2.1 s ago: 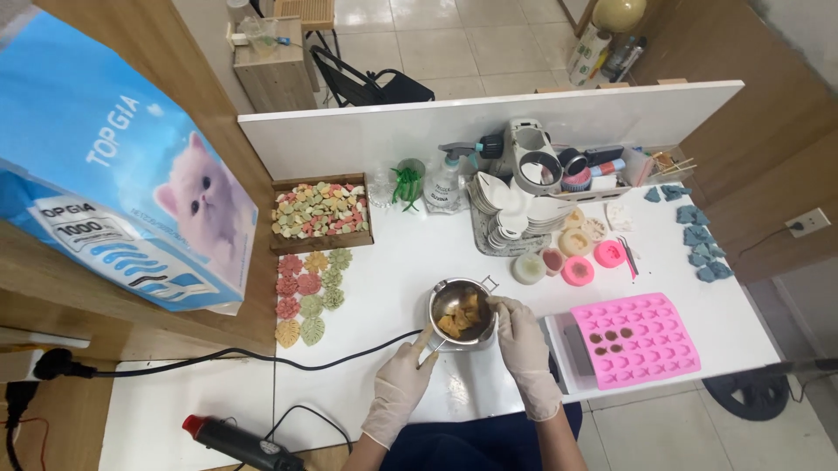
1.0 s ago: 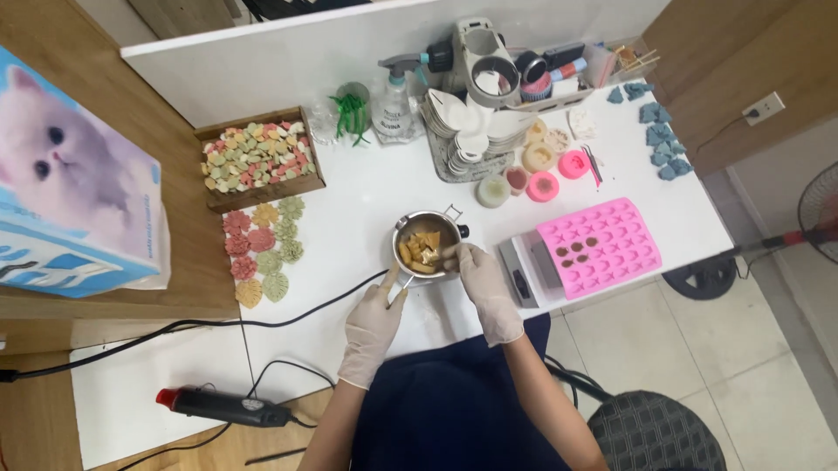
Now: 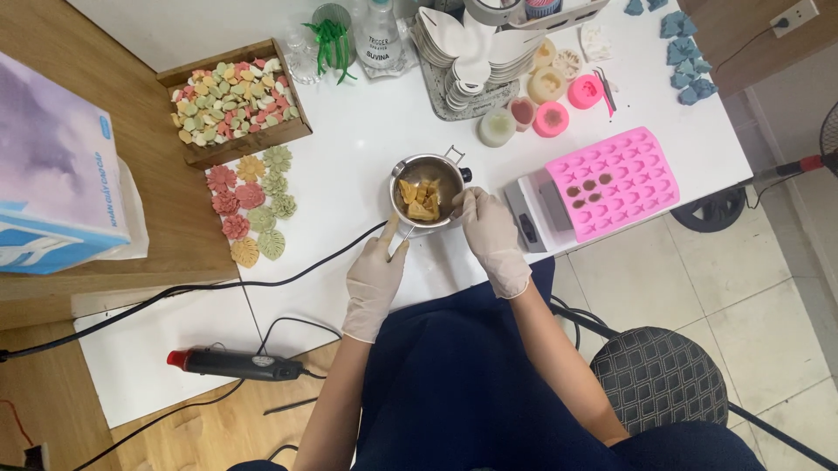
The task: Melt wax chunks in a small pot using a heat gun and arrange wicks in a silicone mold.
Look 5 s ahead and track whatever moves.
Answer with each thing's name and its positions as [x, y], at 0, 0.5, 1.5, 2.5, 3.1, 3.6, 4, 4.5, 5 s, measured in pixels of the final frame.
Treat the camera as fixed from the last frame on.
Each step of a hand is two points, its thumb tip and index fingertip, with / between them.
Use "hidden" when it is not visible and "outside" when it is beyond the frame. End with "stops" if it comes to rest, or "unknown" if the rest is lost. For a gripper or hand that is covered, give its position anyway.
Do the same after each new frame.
small steel melting pot: [427, 191] [427, 191] [427, 194] [427, 185] [443, 181] [441, 181] [438, 184] [437, 191] [434, 195]
thin stirring spoon: [449, 209] [449, 197] [455, 207] [470, 202] [470, 202] [470, 202] [465, 206] [459, 184] [450, 190]
right hand: [467, 193]/[458, 203] [464, 194]/[461, 197] [484, 184]/[469, 193] [513, 170]/[497, 168] [479, 194]/[468, 163] [471, 189]/[469, 165] [449, 242]/[450, 203] [463, 178]/[454, 173] [475, 178]/[467, 179]

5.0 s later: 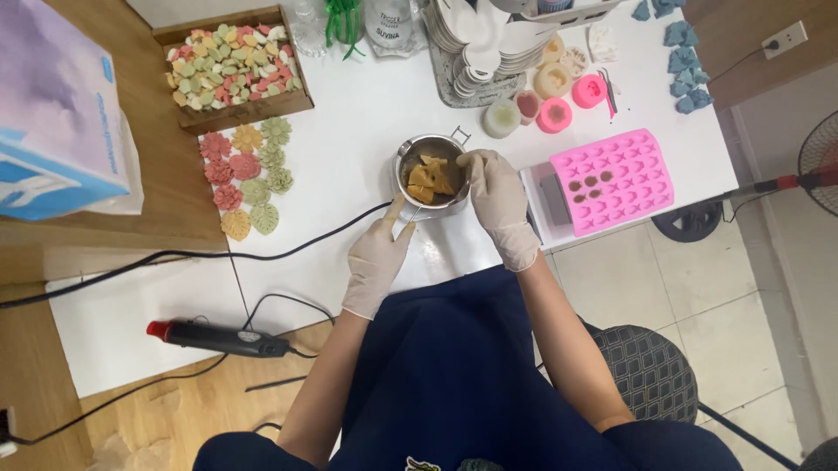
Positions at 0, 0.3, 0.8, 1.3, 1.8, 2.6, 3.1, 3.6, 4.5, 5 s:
small steel melting pot: [432, 173] [431, 193] [431, 193] [431, 193] [431, 193] [435, 182] stops
thin stirring spoon: [452, 164] [409, 230] [409, 230] [409, 230] [409, 230] hidden hidden hidden hidden hidden
black heat gun with red nozzle: [219, 339] [219, 339] [216, 340] [263, 338] [368, 237] [456, 221] [456, 217] [468, 214] [462, 214] [459, 212]
left hand: [411, 229]/[399, 198] [396, 242]/[362, 203] [220, 326]/[145, 331] [247, 311]/[204, 306] [385, 233]/[290, 183] [399, 254]/[387, 207] [395, 255]/[394, 212] stops
right hand: [473, 159]/[465, 160] [490, 178]/[499, 163] [522, 217]/[534, 191] [409, 278]/[395, 263] [375, 346]/[368, 274] [475, 248]/[449, 235] [471, 219]/[450, 218] [475, 214]/[460, 217] [468, 215]/[458, 218] [465, 213]/[454, 215]

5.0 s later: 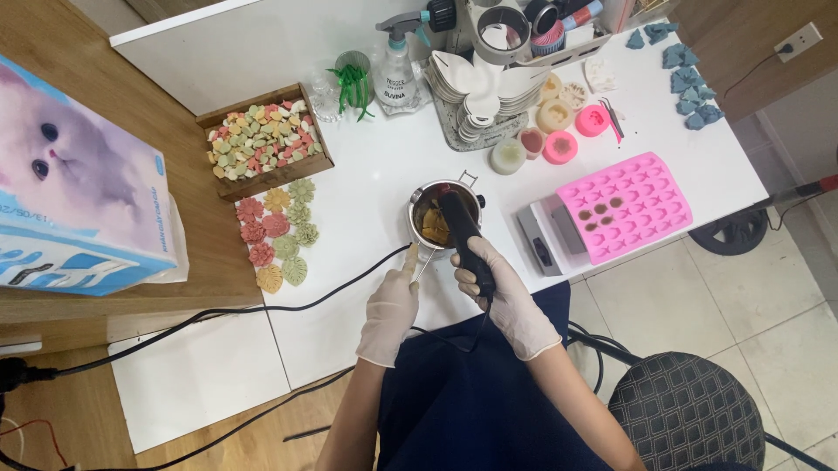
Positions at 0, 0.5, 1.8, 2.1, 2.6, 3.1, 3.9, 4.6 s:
right hand: [472, 241]/[463, 244] [472, 241]/[464, 245] [472, 241]/[461, 233] [475, 242]/[463, 230] [474, 247]/[465, 225] stops

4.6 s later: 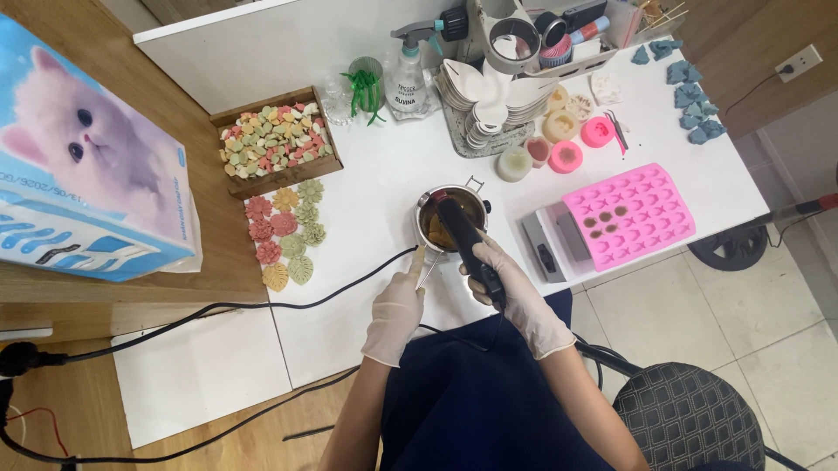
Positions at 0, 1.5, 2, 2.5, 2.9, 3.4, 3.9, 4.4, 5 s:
black heat gun with red nozzle: [470, 249] [478, 247] [467, 251] [468, 252] [467, 265] [465, 293] stops
left hand: [421, 292]/[416, 252] [420, 293]/[414, 250] [420, 293]/[417, 250] [419, 294]/[418, 249] [427, 293]/[419, 270] [452, 288]/[456, 281] [461, 295]/[468, 296] [467, 297]/[469, 299] [468, 301]/[468, 303]
right hand: [478, 246]/[468, 227] [487, 242]/[474, 230] [482, 246]/[470, 256] [482, 247]/[469, 257] [481, 261]/[462, 256] [477, 288]/[459, 273] [477, 289]/[464, 270] [474, 286]/[461, 270] [481, 290]/[465, 278]

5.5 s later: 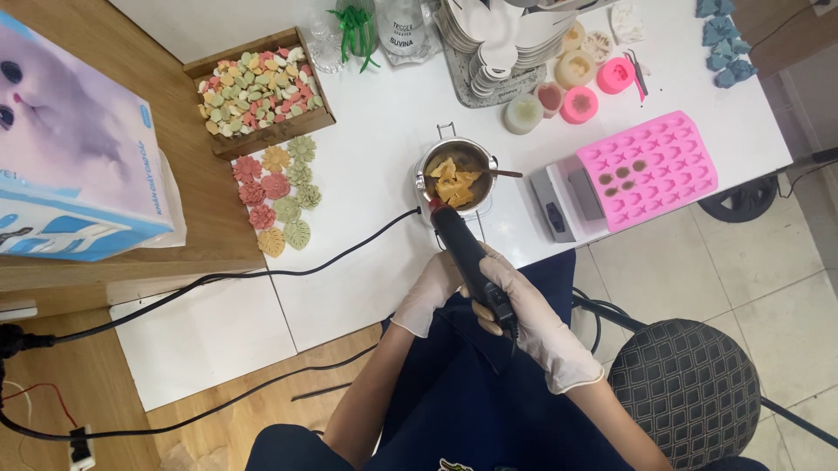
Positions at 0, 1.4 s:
black heat gun with red nozzle: [473, 266] [397, 264]
right hand: [487, 259]/[469, 242] [395, 264]/[376, 277]

